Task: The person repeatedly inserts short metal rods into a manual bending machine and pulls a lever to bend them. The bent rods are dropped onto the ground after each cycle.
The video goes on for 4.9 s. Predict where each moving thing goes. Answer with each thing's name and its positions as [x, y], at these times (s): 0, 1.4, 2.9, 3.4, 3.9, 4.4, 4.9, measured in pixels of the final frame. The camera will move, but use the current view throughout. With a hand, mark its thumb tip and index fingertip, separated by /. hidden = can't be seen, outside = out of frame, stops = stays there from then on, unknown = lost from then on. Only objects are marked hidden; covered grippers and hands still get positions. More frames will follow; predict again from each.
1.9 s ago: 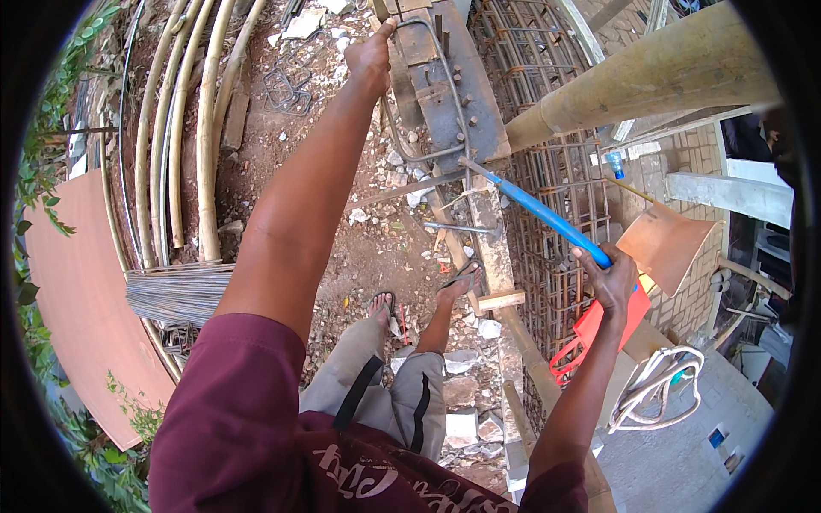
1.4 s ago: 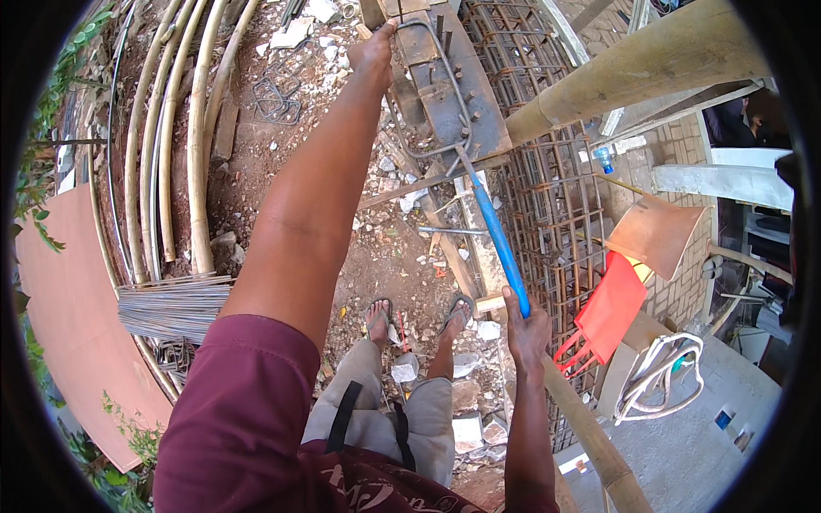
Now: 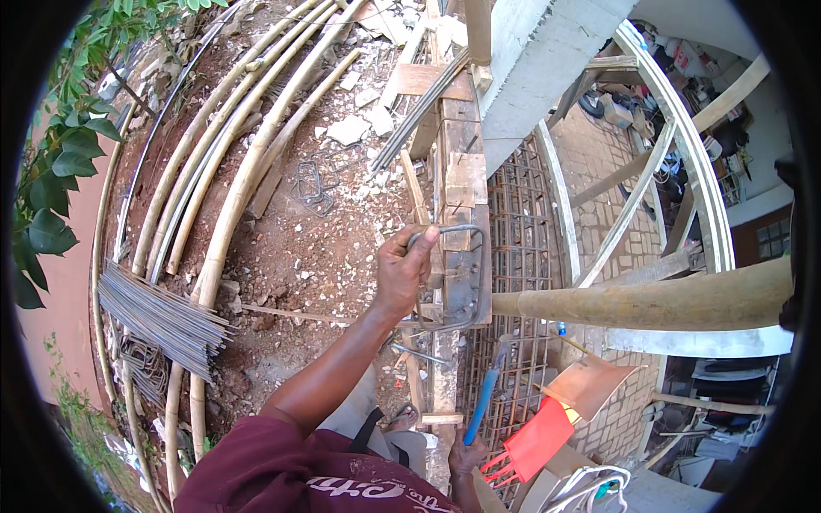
blue-handled bending lever: [485, 392] [461, 394] [502, 383] [504, 336] [502, 339] [455, 370] [451, 376]
short steel rod: hidden [441, 222] [465, 307] [456, 318] [460, 296] [470, 296] [461, 298]
left hand: [433, 229]/[435, 235] [442, 243]/[450, 232] [466, 390]/[460, 388] [461, 397]/[453, 405] [460, 397]/[462, 404] [381, 353]/[361, 368] [381, 357]/[359, 374]
right hand: [461, 425]/[459, 438] [441, 442]/[445, 453] [501, 423]/[499, 429] [538, 354]/[545, 363] [526, 360]/[536, 364] [446, 398]/[443, 416] [440, 415]/[442, 427]

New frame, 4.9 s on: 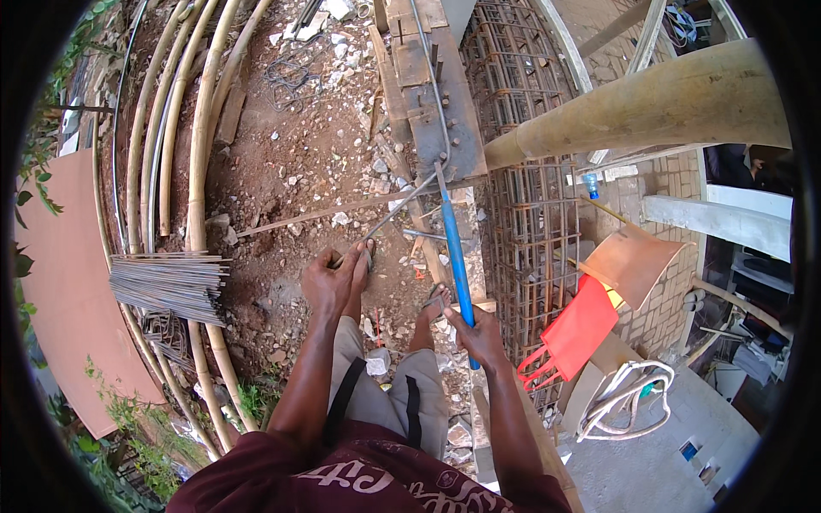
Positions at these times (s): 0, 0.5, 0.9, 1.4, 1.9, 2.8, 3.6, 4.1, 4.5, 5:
blue-handled bending lever: [455, 256] [425, 265] [410, 256] [546, 204] [512, 210] [483, 214] [520, 215] [513, 209] [519, 218] [470, 255]
short steel rod: [448, 151] [457, 156] [453, 147] [420, 157] [428, 111] [438, 120] [433, 115] [434, 108] [443, 110] [445, 113]
left hand: [357, 246]/[339, 272] [324, 218]/[305, 227] [336, 203]/[316, 200] [192, 268]/[170, 265] [322, 162]/[305, 171] [360, 133]/[346, 131] [357, 128]/[335, 138] [355, 121]/[332, 118] [462, 276]/[463, 274] [386, 239]/[373, 252]
right hand: [447, 311]/[453, 326] [387, 315]/[391, 334] [367, 295]/[374, 314] [494, 289]/[512, 262] [482, 257]/[487, 257] [457, 256]/[457, 269] [553, 248]/[570, 257] [545, 240]/[565, 248] [543, 250]/[564, 262] [467, 300]/[475, 323]

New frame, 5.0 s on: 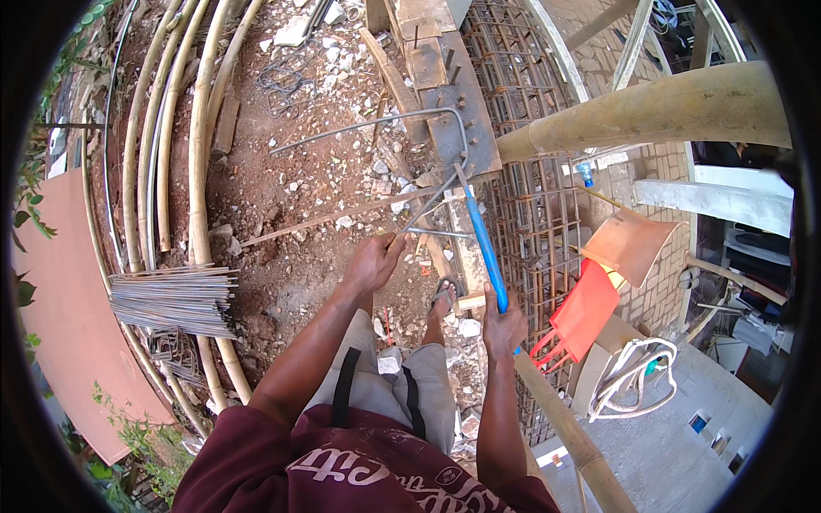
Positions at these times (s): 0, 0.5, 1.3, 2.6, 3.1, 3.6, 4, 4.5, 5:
blue-handled bending lever: [485, 246] [473, 251] [442, 257] [529, 252] [510, 246] [529, 193] [526, 198] [527, 202] [496, 237]
short steel rod: [455, 113] [454, 109] [457, 113] [423, 59] [426, 52] [413, 49] [412, 49] [420, 47] [426, 46]
left hand: [407, 237]/[392, 250] [394, 236]/[386, 231] [402, 167]/[387, 114] [407, 122]/[416, 127] [403, 52]/[404, 70] [397, 44]/[393, 65] [395, 45]/[389, 64] [398, 44]/[389, 59] [403, 42]/[394, 56]
right hand: [486, 289]/[494, 311] [472, 309]/[477, 325] [402, 301]/[402, 321] [469, 313]/[476, 327] [520, 306]/[525, 324] [568, 218]/[586, 221] [558, 223]/[575, 226] [566, 231]/[585, 246] [512, 288]/[520, 305]

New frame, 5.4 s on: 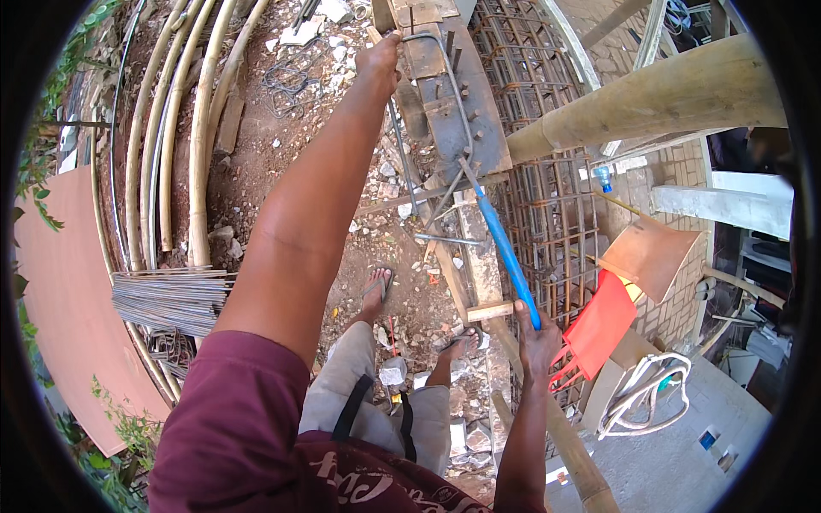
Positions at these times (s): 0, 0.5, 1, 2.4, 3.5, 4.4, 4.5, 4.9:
blue-handled bending lever: [503, 246] [475, 242] [410, 249] [467, 274] [504, 283] [551, 221] [551, 212] [543, 219]
short steel rod: [425, 35] [435, 65] [445, 69] [420, 17] [331, 174] [334, 131] [334, 131] [336, 125]
left hand: [401, 35]/[387, 49] [380, 27]/[373, 42] [384, 26]/[372, 42] [383, 19]/[404, 29] [320, 199]/[342, 218] [328, 127]/[330, 150] [328, 126]/[330, 147] [357, 116]/[336, 135]
right hand: [518, 308]/[524, 323] [488, 327]/[489, 332] [369, 314]/[383, 333] [455, 344]/[463, 357] [487, 355]/[492, 370] [596, 254]/[609, 263] [600, 242]/[614, 249] [580, 253]/[604, 265]

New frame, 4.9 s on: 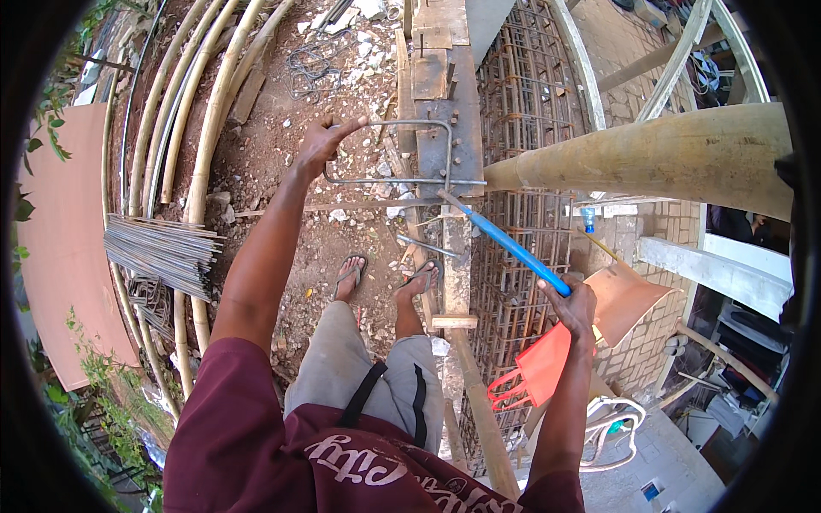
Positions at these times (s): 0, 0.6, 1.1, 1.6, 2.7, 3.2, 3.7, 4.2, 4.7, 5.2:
blue-handled bending lever: [511, 246] [452, 262] [457, 269] [413, 254] [465, 322] [445, 303] [444, 289] [461, 306] [519, 259] [525, 238]
short steel rod: [340, 124] [351, 122] [348, 124] [343, 118] [421, 98] [428, 65] [437, 72] [429, 66] stops
left hand: [360, 121]/[338, 133] [374, 121]/[343, 131] [376, 123]/[345, 137] [362, 115]/[339, 129] [411, 85]/[381, 83] [404, 87]/[393, 79] [413, 70]/[409, 93] [408, 62]/[406, 77] [413, 61]/[409, 76] [415, 57]/[403, 75]
right hand: [538, 284]/[560, 300] [443, 310]/[446, 336] [449, 328]/[455, 341] [396, 332]/[405, 345] [408, 358]/[405, 376] [377, 343]/[373, 358] [409, 334]/[410, 355] [469, 362]/[480, 378] [549, 302]/[567, 315] [568, 272]/[578, 277]

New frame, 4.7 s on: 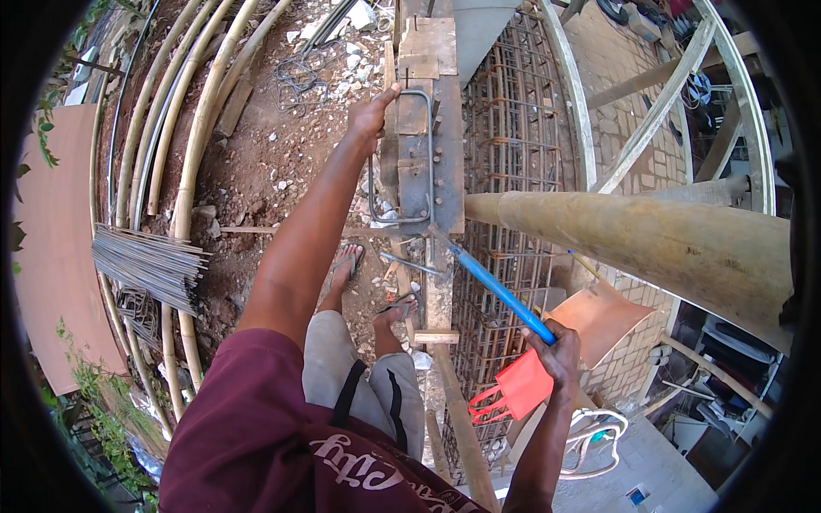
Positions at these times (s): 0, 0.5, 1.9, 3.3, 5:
blue-handled bending lever: [498, 290] [505, 268] [463, 292] [412, 302] [416, 346]
short steel rod: [414, 92] [414, 89] [430, 82] [407, 88] hidden
left hand: [398, 87]/[394, 103] [401, 84]/[388, 103] [409, 81]/[389, 94] [375, 84]/[384, 94] [350, 31]/[348, 35]
right hand: [526, 333]/[543, 344] [546, 302]/[556, 307] [471, 349]/[474, 358] [377, 341]/[379, 357] [390, 389]/[399, 398]

